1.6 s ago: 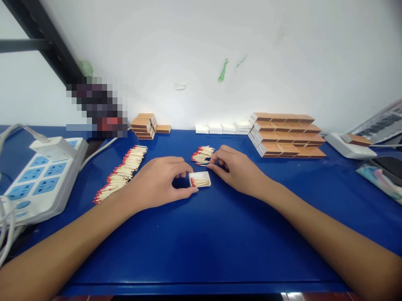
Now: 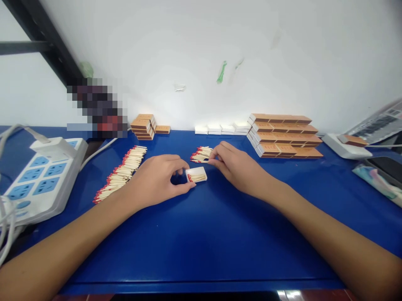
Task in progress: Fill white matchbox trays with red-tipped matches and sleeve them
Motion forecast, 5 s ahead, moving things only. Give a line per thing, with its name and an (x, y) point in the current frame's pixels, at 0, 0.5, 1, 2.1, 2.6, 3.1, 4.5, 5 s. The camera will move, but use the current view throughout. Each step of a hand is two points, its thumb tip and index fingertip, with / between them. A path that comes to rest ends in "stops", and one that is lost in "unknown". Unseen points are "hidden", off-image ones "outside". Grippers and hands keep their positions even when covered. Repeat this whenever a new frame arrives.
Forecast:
red-tipped match: (201, 161) (200, 162) (200, 163) (194, 171) hidden hidden hidden hidden
left hand: (192, 184)/(188, 174) (193, 184)/(189, 174) (193, 184)/(189, 174) (192, 181)/(187, 172) (192, 183)/(188, 173) (193, 185)/(189, 175) (194, 188)/(190, 178) (194, 190)/(190, 182)
right hand: (211, 162)/(211, 164) (210, 162)/(208, 162) (208, 163)/(210, 165) (201, 167)/(200, 167) (205, 165)/(199, 163) (207, 164)/(206, 166) (207, 165)/(206, 168) (204, 167)/(206, 169)

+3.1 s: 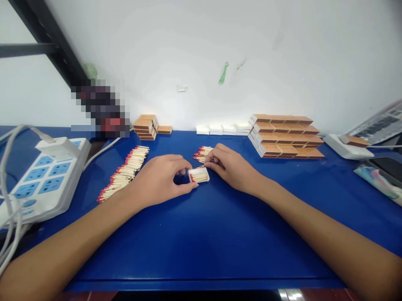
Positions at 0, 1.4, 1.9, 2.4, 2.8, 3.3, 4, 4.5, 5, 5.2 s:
red-tipped match: hidden (202, 166) (201, 167) (204, 167) (197, 174) hidden hidden hidden hidden hidden
right hand: (208, 164)/(208, 166) (209, 165)/(208, 168) (206, 167)/(208, 169) (210, 165)/(211, 167) (205, 171)/(205, 174) (208, 163)/(209, 162) (216, 161)/(218, 163) (207, 172)/(207, 175) (208, 166)/(211, 168) (206, 163)/(207, 164)

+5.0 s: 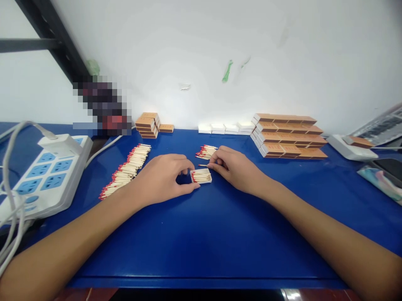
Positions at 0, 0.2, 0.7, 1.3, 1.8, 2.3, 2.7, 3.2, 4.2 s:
red-tipped match: hidden hidden hidden hidden hidden (206, 160) (205, 160) (197, 171) hidden

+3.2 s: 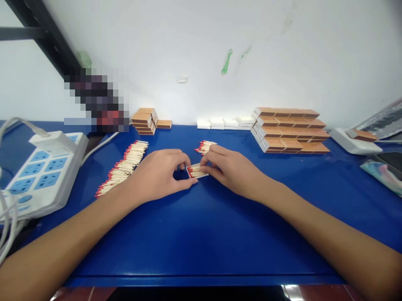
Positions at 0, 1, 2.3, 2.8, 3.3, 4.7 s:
red-tipped match: hidden (207, 157) (198, 155) (203, 163) (200, 168) hidden
right hand: (206, 164)/(205, 166) (215, 157)/(216, 159) (207, 156)/(208, 158) (213, 160)/(213, 162) (209, 164)/(210, 167) (205, 167)/(203, 170)

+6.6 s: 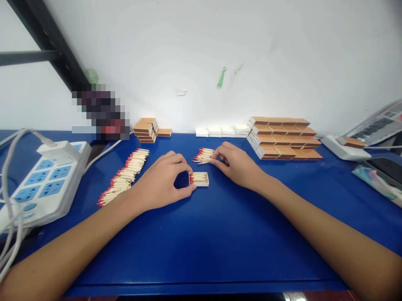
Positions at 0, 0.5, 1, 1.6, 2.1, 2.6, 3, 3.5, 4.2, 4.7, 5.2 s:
red-tipped match: hidden (203, 165) (204, 166) (205, 167) (207, 170) (203, 171) (200, 173) (203, 168) hidden hidden hidden
right hand: (212, 161)/(214, 162) (211, 165)/(212, 166) (210, 161)/(210, 163) (212, 165)/(214, 167) (214, 168)/(216, 170) (214, 167)/(215, 171) (210, 170)/(209, 173) (210, 166)/(211, 169) (207, 165)/(207, 167) (203, 167)/(202, 166) (203, 166)/(201, 166)

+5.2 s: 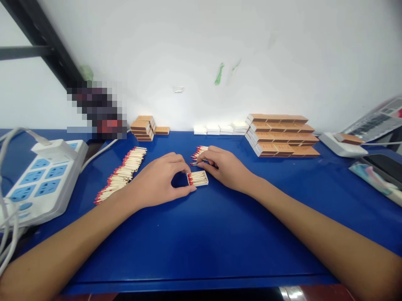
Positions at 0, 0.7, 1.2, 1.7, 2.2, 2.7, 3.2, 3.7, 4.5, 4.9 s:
red-tipped match: (195, 164) (193, 173) hidden hidden hidden hidden hidden hidden hidden hidden
red-tipped match: hidden hidden (197, 161) (198, 163) (199, 163) (200, 164) (203, 164) (195, 172) hidden hidden
right hand: (200, 164)/(198, 164) (198, 171)/(201, 175) (206, 162)/(201, 161) (204, 163)/(203, 164) (204, 162)/(206, 165) (206, 162)/(208, 163) (209, 162)/(212, 163) (203, 174)/(204, 176) (211, 134)/(211, 135) (162, 135)/(163, 128)

